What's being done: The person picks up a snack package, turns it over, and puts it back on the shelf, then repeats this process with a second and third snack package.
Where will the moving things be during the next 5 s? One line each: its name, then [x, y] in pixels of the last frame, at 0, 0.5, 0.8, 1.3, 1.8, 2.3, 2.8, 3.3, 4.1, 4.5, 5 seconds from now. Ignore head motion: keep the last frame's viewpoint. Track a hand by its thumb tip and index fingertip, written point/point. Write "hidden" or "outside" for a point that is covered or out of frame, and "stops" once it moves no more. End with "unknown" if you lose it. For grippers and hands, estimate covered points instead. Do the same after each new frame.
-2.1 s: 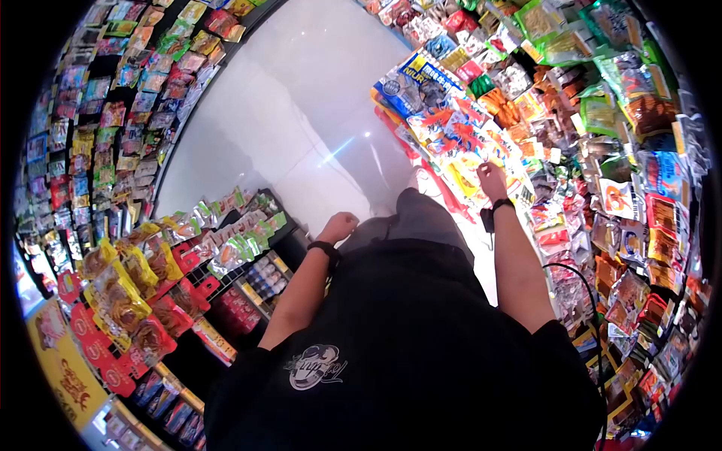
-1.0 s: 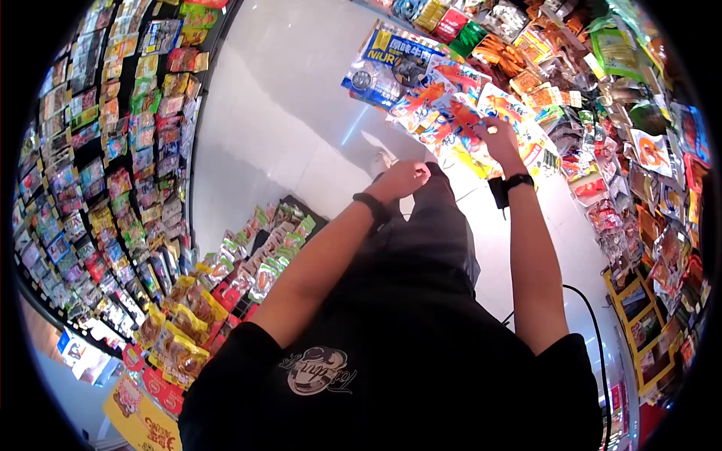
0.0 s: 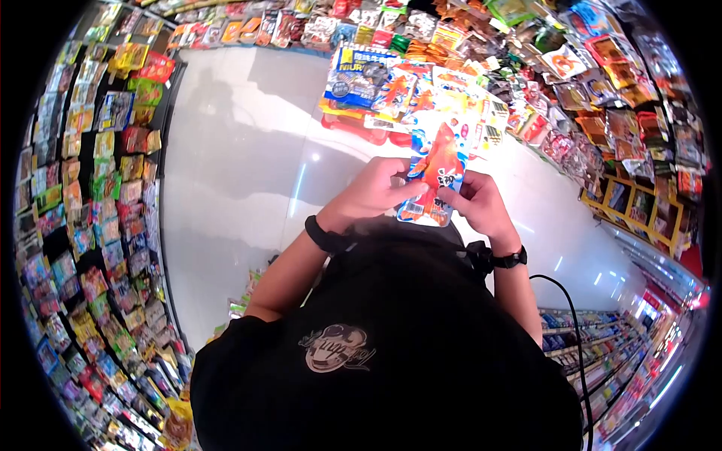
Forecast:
blue-white snack pack with orange fish: [438, 167] [506, 214] [553, 263] [579, 298] [590, 294] [625, 258] [631, 243] [633, 228] [582, 153] [546, 130] [528, 120]
left hand: [422, 189]/[425, 175] [489, 232]/[491, 216] [535, 273]/[541, 253] [568, 299]/[563, 291] [580, 293]/[575, 286] [616, 257]/[611, 250] [622, 241]/[619, 237] [629, 227]/[627, 221] [574, 153]/[573, 151] [538, 129]/[538, 127] [519, 123]/[513, 116]
right hand: [441, 194]/[439, 185] [501, 236]/[497, 226] [542, 278]/[541, 267] [565, 308]/[567, 299] [577, 301]/[579, 295] [613, 264]/[613, 259] [623, 251]/[622, 247] [625, 236]/[624, 230] [579, 160]/[576, 159] [546, 135]/[541, 135] [535, 126]/[532, 128]

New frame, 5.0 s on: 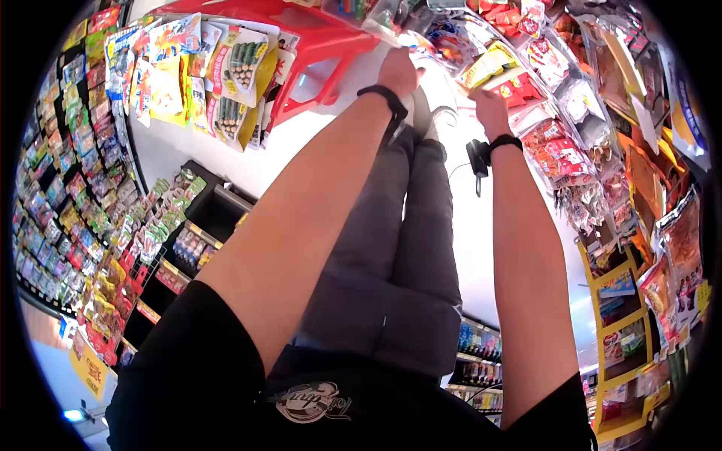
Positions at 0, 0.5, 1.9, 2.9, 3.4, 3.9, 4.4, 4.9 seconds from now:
blue-white snack pack with orange fish: [438, 70] [447, 45] hidden hidden hidden hidden hidden hidden
left hand: [424, 69]/[415, 51] [335, 206]/[327, 209] [354, 332]/[356, 329] [361, 347]/[367, 344] [341, 346]/[346, 345] [303, 327]/[309, 326] [240, 290]/[243, 288] [213, 260]/[217, 259]
right hand: [470, 91]/[470, 92] [488, 211]/[486, 215] [380, 319]/[385, 302] [317, 302]/[324, 295] [241, 284]/[248, 275] [243, 274]/[253, 268] [212, 261]/[221, 254] [170, 238]/[179, 232]

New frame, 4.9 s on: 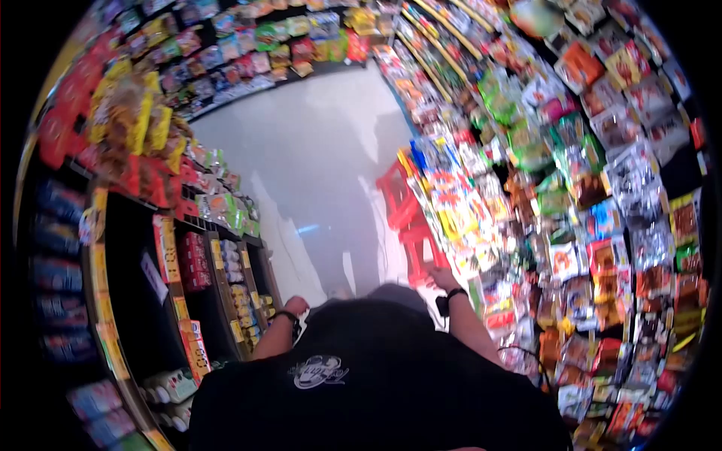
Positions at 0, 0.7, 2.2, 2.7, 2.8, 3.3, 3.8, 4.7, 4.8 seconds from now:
blue-white orange-fish snack packs: [444, 188] [444, 188] [444, 178] [443, 188] [442, 202] [437, 208] [442, 178] [478, 300] [478, 323]
left hand: [309, 308]/[308, 310] [358, 225]/[355, 227] [439, 175]/[443, 171] [440, 191]/[443, 189] [440, 197]/[443, 195] [437, 187]/[438, 184] [450, 151]/[455, 155] [488, 282]/[484, 280] [492, 308]/[487, 306]
right hand: [428, 270]/[426, 274] [453, 274]/[449, 275] [440, 204]/[431, 208] [442, 203]/[433, 207] [445, 207]/[435, 209] [435, 207]/[430, 209] [439, 164]/[443, 164] [482, 289]/[495, 288] [483, 315]/[495, 315]

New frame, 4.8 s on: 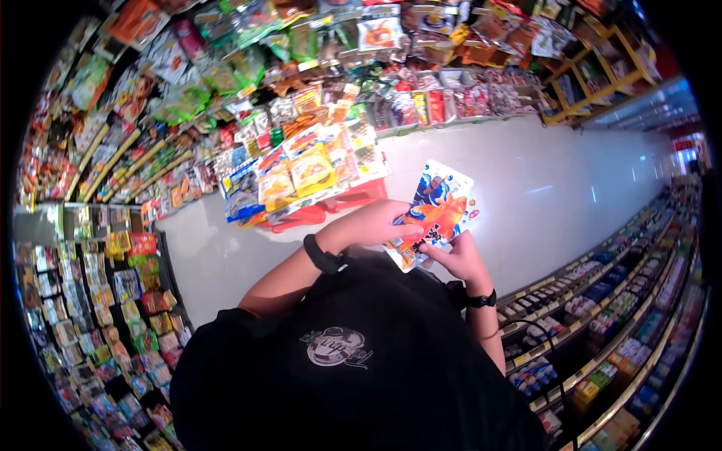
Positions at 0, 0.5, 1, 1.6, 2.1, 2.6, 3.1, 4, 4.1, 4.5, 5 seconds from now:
blue-white orange-fish snack packs: [435, 215] [507, 214] [529, 146] [510, 104] [487, 83] [430, 113] [410, 116] [404, 111] stops
left hand: [418, 233]/[414, 225] [480, 243]/[470, 230] [506, 163]/[497, 160] [509, 115]/[508, 109] [485, 84]/[482, 85] [427, 113]/[421, 117] [408, 115]/[408, 114] [411, 132]/[408, 135] [410, 141]/[409, 145] [422, 157]/[420, 161] [443, 208]/[444, 214]
right hand: [424, 245]/[429, 219] [504, 235]/[497, 234] [525, 161]/[525, 154] [518, 111]/[516, 106] [490, 87]/[486, 84] [433, 113]/[437, 121] [413, 117]/[413, 116] [456, 144]/[455, 149] [467, 144]/[467, 150] [501, 141]/[500, 145] [506, 125]/[504, 128]

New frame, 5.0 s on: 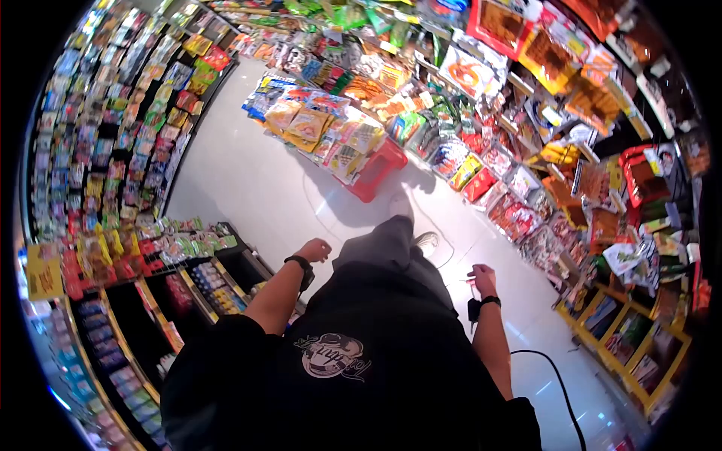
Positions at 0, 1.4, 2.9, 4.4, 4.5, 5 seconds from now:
left hand: [330, 249]/[330, 253] [280, 309]/[283, 311] [277, 303]/[282, 306] [257, 212]/[262, 215] [253, 207]/[258, 209] [272, 126]/[276, 125]
right hand: [474, 266]/[472, 266] outside [260, 250]/[265, 247] [373, 180]/[376, 184] [371, 161]/[375, 165] [326, 104]/[330, 98]

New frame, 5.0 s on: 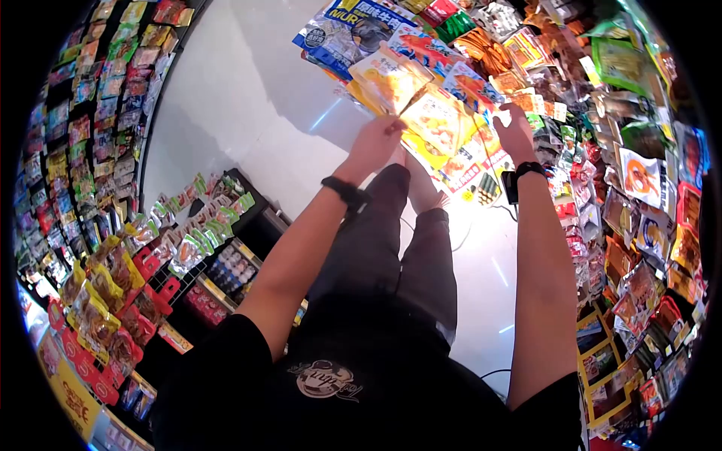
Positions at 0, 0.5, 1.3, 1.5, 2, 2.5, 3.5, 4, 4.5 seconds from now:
blue-white orange-fish snack packs: [475, 89] [474, 90] [438, 62] [441, 62] [442, 47] [358, 182] [435, 398] [434, 432] [428, 440]
left hand: [398, 130]/[402, 127] [401, 74]/[404, 69] [400, 81]/[402, 77] [399, 80]/[401, 76] [398, 85]/[399, 78] [347, 199]/[351, 181] [419, 405]/[431, 395] [423, 444]/[435, 437] [424, 447]/[435, 444]
right hand: [496, 117]/[502, 107] [482, 91]/[489, 87] [441, 56]/[443, 51] [446, 54]/[449, 51] [464, 47]/[463, 38] [380, 201]/[380, 193] [431, 411]/[439, 405] [424, 435]/[432, 431] [414, 441]/[425, 440]

